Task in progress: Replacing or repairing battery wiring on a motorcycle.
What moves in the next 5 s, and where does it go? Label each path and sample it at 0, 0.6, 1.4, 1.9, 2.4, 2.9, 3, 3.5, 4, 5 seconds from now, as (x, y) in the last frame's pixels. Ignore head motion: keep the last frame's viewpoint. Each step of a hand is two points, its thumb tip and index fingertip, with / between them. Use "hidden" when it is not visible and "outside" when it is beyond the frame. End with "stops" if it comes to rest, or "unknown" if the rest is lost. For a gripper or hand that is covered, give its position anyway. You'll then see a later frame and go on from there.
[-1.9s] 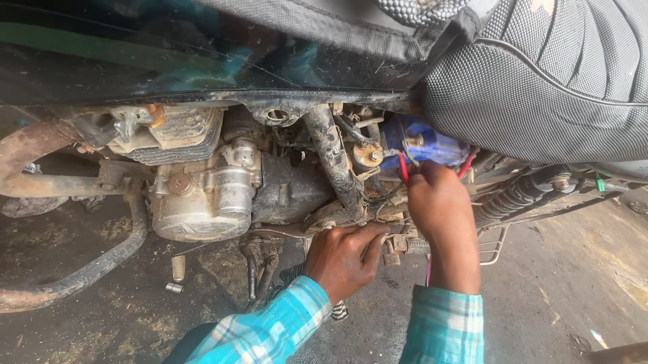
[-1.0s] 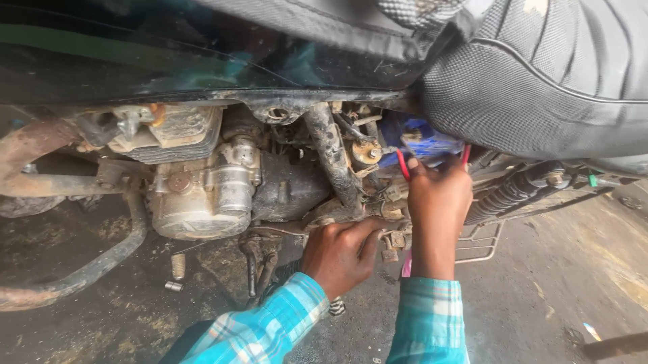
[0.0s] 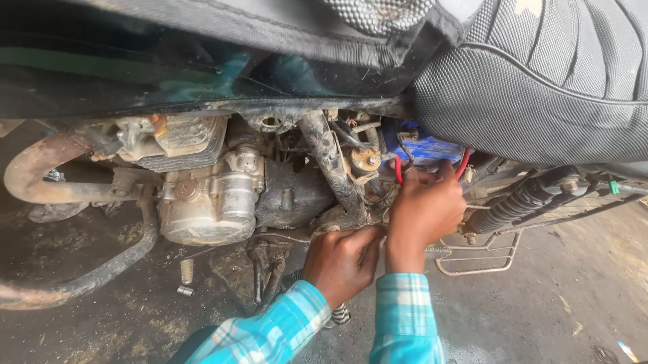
right hand: (413, 168)/(444, 160) (422, 154)/(447, 160) (407, 138)/(435, 160) (398, 135)/(432, 159) (410, 136)/(429, 165) (410, 139)/(424, 168) (410, 138)/(424, 169) (407, 136)/(424, 157) (403, 131)/(430, 160) (484, 181)/(498, 175)

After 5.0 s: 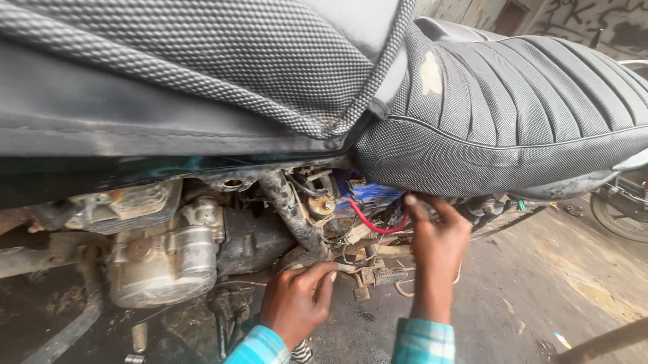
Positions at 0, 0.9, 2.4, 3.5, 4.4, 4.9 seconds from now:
black and white striped rag: (302, 350) (302, 350) (353, 249) (331, 226) (337, 237) (345, 238)
left hand: (332, 277)/(337, 269) (334, 276)/(337, 270) (338, 262)/(335, 236) (324, 270)/(325, 251) (334, 269)/(331, 259) (336, 272)/(333, 258)
right hand: (412, 201)/(423, 194) (401, 195)/(412, 191) (373, 208)/(377, 205) (362, 220)/(367, 182) (369, 226)/(371, 195) (378, 230)/(377, 198)

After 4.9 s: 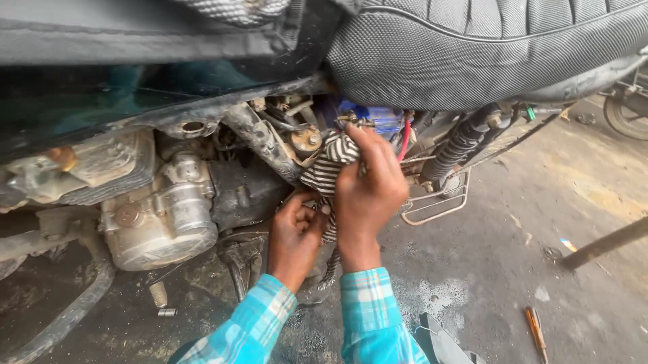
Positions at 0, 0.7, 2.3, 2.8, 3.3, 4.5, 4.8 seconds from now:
black and white striped rag: (328, 174) (344, 188) (265, 250) (276, 265) (368, 328) (376, 252) (376, 252)
keys with pink tag: hidden (384, 250) hidden hidden hidden (421, 243) (420, 246)
right hand: (363, 161)/(356, 123) (387, 150)/(379, 116) (464, 282)/(472, 259) (481, 260)/(484, 239) outside (428, 149)/(435, 140) (409, 134)/(423, 121)

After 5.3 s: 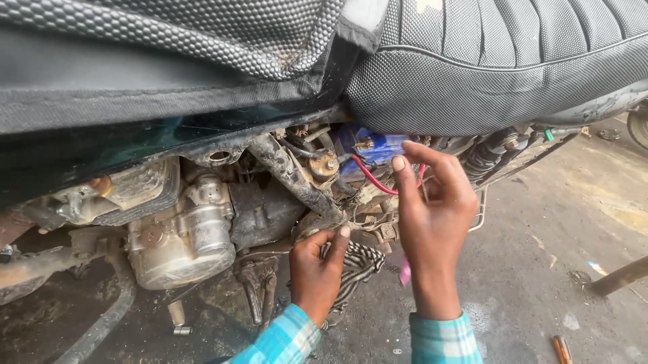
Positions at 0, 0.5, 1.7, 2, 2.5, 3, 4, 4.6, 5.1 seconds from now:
keys with pink tag: (406, 268) (427, 257) (435, 248) (430, 248) (428, 246) (423, 245) stops
left hand: (347, 231)/(343, 251) (338, 227)/(337, 239) (332, 226)/(331, 246) stops
right hand: (398, 161)/(404, 146) (431, 160)/(437, 149) (441, 158)/(440, 154) (431, 159)/(430, 155) (425, 158)/(426, 154) (421, 155)/(418, 154) (419, 156)/(414, 153) (414, 157)/(410, 155) (409, 158)/(407, 157)

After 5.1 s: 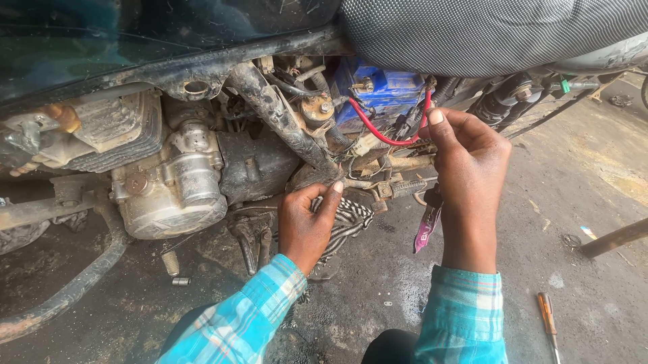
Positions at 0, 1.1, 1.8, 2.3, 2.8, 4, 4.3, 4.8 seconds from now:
keys with pink tag: (430, 212) (441, 247) (410, 234) (409, 234) (401, 234) (392, 242) (392, 246) (394, 240)
thin pale wire: (388, 159) (388, 159) (388, 167) (389, 167) (386, 166) (386, 173) stops
left hand: (340, 185)/(337, 206) (342, 185)/(339, 203) (343, 186)/(340, 203) (343, 190)/(340, 206) (345, 192)/(340, 208) (355, 199)/(362, 186) (357, 203)/(362, 191) (364, 217)/(371, 190)
right hand: (433, 113)/(430, 113) (394, 184)/(393, 174) (373, 189)/(375, 189) (379, 181)/(382, 183) (367, 186)/(365, 182) (361, 187)/(359, 187) (364, 188)/(363, 190) (371, 190)/(366, 181)

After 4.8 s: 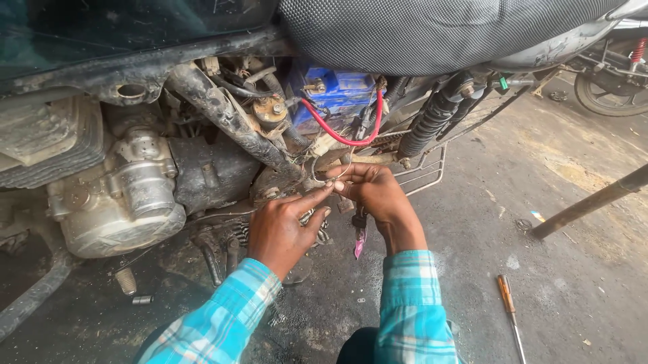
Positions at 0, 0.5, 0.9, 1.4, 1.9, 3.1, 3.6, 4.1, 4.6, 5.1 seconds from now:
keys with pink tag: (359, 231) (372, 220) (359, 208) (359, 208) (384, 189) (338, 173) (338, 178) (329, 172) (346, 169) (346, 182)
left hand: (327, 211)/(331, 185) (322, 206)/(319, 185) (322, 208)/(319, 193) (321, 209)/(318, 195) (321, 208)/(317, 194) (319, 207)/(316, 188) (316, 207)/(314, 189) (321, 209)/(320, 192) (325, 209)/(321, 195) (325, 204)/(316, 187)
right hand: (334, 185)/(329, 175) (366, 152)/(358, 151) (384, 127)/(364, 127) (362, 131)/(369, 130) (396, 160)/(413, 124) (344, 111)/(358, 102) (346, 109)/(356, 107) (343, 106)/(353, 107) (343, 110)/(350, 107) (352, 131)/(348, 116)

